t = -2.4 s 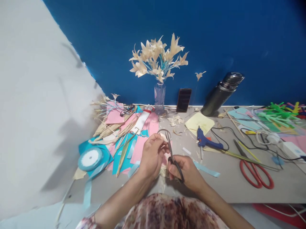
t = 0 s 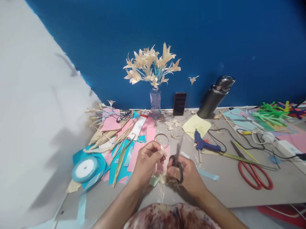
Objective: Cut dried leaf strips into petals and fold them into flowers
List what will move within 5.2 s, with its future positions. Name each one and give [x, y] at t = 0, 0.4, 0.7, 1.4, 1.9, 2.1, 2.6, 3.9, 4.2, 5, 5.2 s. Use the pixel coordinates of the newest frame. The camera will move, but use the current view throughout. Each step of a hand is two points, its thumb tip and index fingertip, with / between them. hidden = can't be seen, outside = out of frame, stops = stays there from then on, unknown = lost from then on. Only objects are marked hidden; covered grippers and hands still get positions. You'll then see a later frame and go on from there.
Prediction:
black-handled scissors: [177, 160] [186, 156] [175, 165] [172, 172] [178, 166] [188, 162] [227, 174] [237, 173] [232, 172] [238, 182] [248, 189]
small pale dried leaf piece: [163, 151] [170, 156] [164, 156] [163, 155] [165, 155] [164, 150] [174, 126] hidden hidden hidden hidden
pale dried leaf strip: hidden hidden hidden hidden hidden hidden hidden hidden [141, 180] [159, 161] [157, 154]
left hand: [164, 151]/[161, 154] [172, 158]/[168, 161] [165, 156]/[163, 160] [163, 156]/[162, 159] [166, 154]/[163, 156] [167, 150]/[164, 154] [175, 128]/[172, 125] unknown
right hand: [166, 169]/[171, 171] [167, 160]/[172, 159] [166, 178]/[171, 178] [167, 186]/[176, 193] [178, 175]/[178, 184] [180, 171]/[183, 174] [218, 173]/[225, 183] [249, 185]/[244, 178] [244, 183]/[242, 176] [246, 191]/[247, 191] [236, 202]/[227, 194]

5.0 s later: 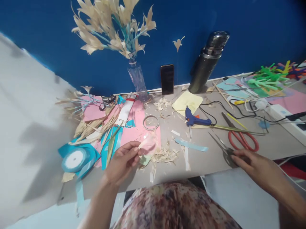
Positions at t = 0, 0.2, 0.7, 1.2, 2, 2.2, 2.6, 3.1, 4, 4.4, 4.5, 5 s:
black-handled scissors: [225, 150] [233, 156] [163, 153] [165, 154] [180, 143] [181, 128] [175, 130] [182, 131] [185, 138] [183, 134] [180, 135] [184, 134]
pale dried leaf strip: [144, 143] [140, 137] [150, 137] [151, 138] [149, 127] [162, 139] [163, 144] [165, 149] [169, 148] [168, 144] [166, 146] [169, 146]
left hand: [141, 148]/[139, 145] [146, 145]/[148, 148] [148, 141]/[150, 148] [149, 140]/[148, 150] [151, 129]/[147, 134] [161, 136]/[156, 140] [164, 144]/[160, 146] [167, 150]/[161, 153] [168, 148]/[166, 153] [166, 145]/[163, 150] stops
right hand: [231, 157]/[233, 157] [220, 169]/[213, 162] [165, 167]/[174, 162] [164, 164]/[177, 161] [171, 146]/[173, 144] [170, 139]/[168, 135] [163, 143]/[166, 137] [171, 144]/[171, 142] [167, 147]/[171, 143] [168, 145]/[170, 139] [165, 148]/[168, 141] [171, 144]/[172, 140]

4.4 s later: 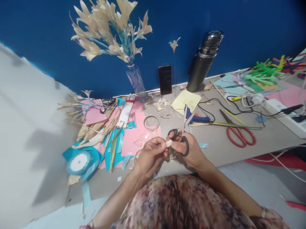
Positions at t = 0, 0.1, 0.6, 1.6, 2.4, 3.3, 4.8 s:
black-handled scissors: [182, 133] [179, 134] [184, 133] [172, 140] [165, 156] [165, 157] [164, 143]
pale dried leaf strip: [169, 143] [167, 145] [170, 145] [157, 142] [151, 139] [149, 138] [154, 135]
left hand: [167, 144]/[164, 149] [168, 146]/[165, 149] [167, 146]/[165, 150] [156, 140]/[154, 141] [150, 138]/[147, 139] [150, 138]/[147, 140] [154, 136]/[152, 140]
right hand: [169, 144]/[170, 138] [166, 147]/[169, 140] [172, 143]/[172, 139] [164, 153]/[166, 151] [162, 169]/[166, 170] [161, 172]/[172, 173] [159, 150]/[160, 154]

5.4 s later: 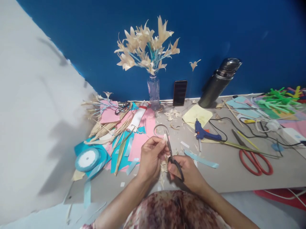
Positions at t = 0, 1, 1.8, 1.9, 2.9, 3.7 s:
black-handled scissors: [172, 157] [173, 160] [184, 172] [184, 172] [183, 171] [182, 172]
pale dried leaf strip: [165, 139] [166, 141] [165, 155] [165, 155] [167, 154] [163, 154]
left hand: [167, 141]/[163, 146] [169, 142]/[165, 147] [167, 155]/[167, 155] [167, 155]/[167, 155] [167, 155]/[165, 155] [165, 152]/[159, 153]
right hand: [165, 167]/[173, 175] [166, 168]/[175, 179] [184, 189]/[191, 194] [184, 189]/[191, 194] [183, 188]/[192, 193] [182, 187]/[191, 193]

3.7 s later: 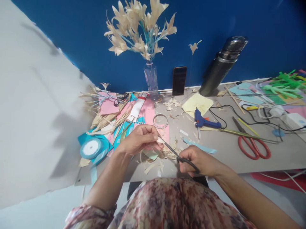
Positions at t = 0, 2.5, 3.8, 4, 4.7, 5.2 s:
black-handled scissors: [178, 156] [178, 122] [168, 136] [168, 136] [172, 136] [185, 122]
pale dried leaf strip: [160, 140] [165, 123] [160, 117] [161, 116] [163, 119] [168, 132]
left hand: [161, 138]/[156, 139] [169, 120]/[165, 125] [163, 118]/[159, 123] [163, 118]/[160, 123] [166, 121]/[163, 124] [170, 129]/[166, 132]
right hand: [178, 170]/[187, 174] [165, 123]/[170, 125] [163, 140]/[168, 151] [162, 141]/[170, 151] [169, 140]/[174, 153] [169, 132]/[172, 126]

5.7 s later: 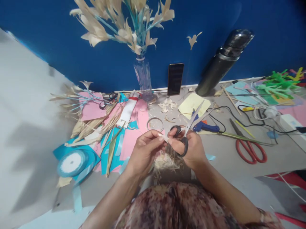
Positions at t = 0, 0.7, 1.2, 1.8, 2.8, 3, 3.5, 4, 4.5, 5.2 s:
black-handled scissors: [185, 134] [169, 153] [169, 154] [168, 154] [167, 157] [167, 158] [167, 160] [168, 159] [168, 159] [192, 146]
pale dried leaf strip: [164, 137] [155, 132] [155, 132] [154, 136] [155, 140] [157, 140] [156, 141] [156, 141] [156, 142] [170, 153]
left hand: [166, 138]/[162, 139] [159, 132]/[155, 135] [158, 133]/[154, 135] [157, 137]/[153, 141] [158, 142]/[153, 141] [159, 142]/[154, 143] [158, 144]/[154, 146] [158, 144]/[154, 145] [159, 144]/[154, 146] [170, 151]/[168, 154]
right hand: [166, 139]/[171, 136] [163, 165]/[172, 169] [165, 168]/[169, 171] [163, 171]/[169, 172] [167, 171]/[167, 176] [164, 174]/[168, 177] [163, 177]/[170, 180] [163, 174]/[171, 178] [163, 174]/[172, 179] [170, 155]/[174, 154]

